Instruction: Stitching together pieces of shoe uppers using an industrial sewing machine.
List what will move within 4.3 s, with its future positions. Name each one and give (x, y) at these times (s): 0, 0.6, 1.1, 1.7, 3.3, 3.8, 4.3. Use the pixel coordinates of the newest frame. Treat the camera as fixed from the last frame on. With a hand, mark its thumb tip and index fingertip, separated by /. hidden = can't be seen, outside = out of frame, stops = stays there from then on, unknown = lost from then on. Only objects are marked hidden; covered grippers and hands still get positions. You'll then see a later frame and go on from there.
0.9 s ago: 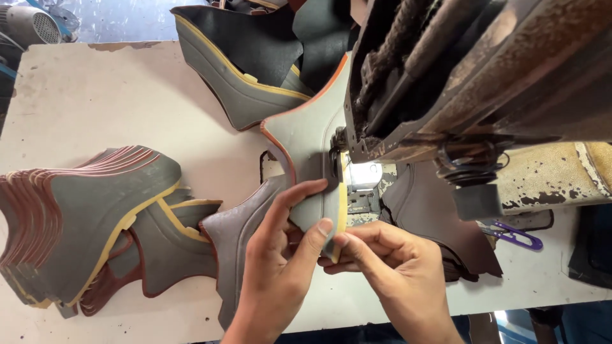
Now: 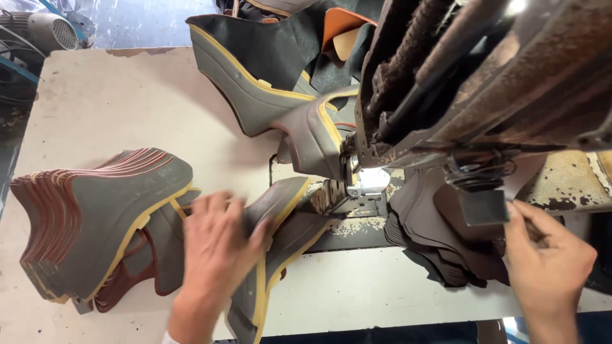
grey shoe upper with yellow trim: (260, 239) (324, 229) (338, 260) (341, 242) (314, 133) (321, 129) (324, 126)
left hand: (273, 219)/(247, 204) (321, 255)/(330, 248) (337, 237)/(347, 198) (350, 216)/(345, 166) (339, 173)/(328, 149) (346, 170)/(335, 143) (292, 303)/(301, 273)
right hand: (504, 215)/(510, 200) (355, 280)/(341, 276) (353, 311)/(347, 306) (373, 259)/(361, 259) (520, 271)/(498, 256) unknown

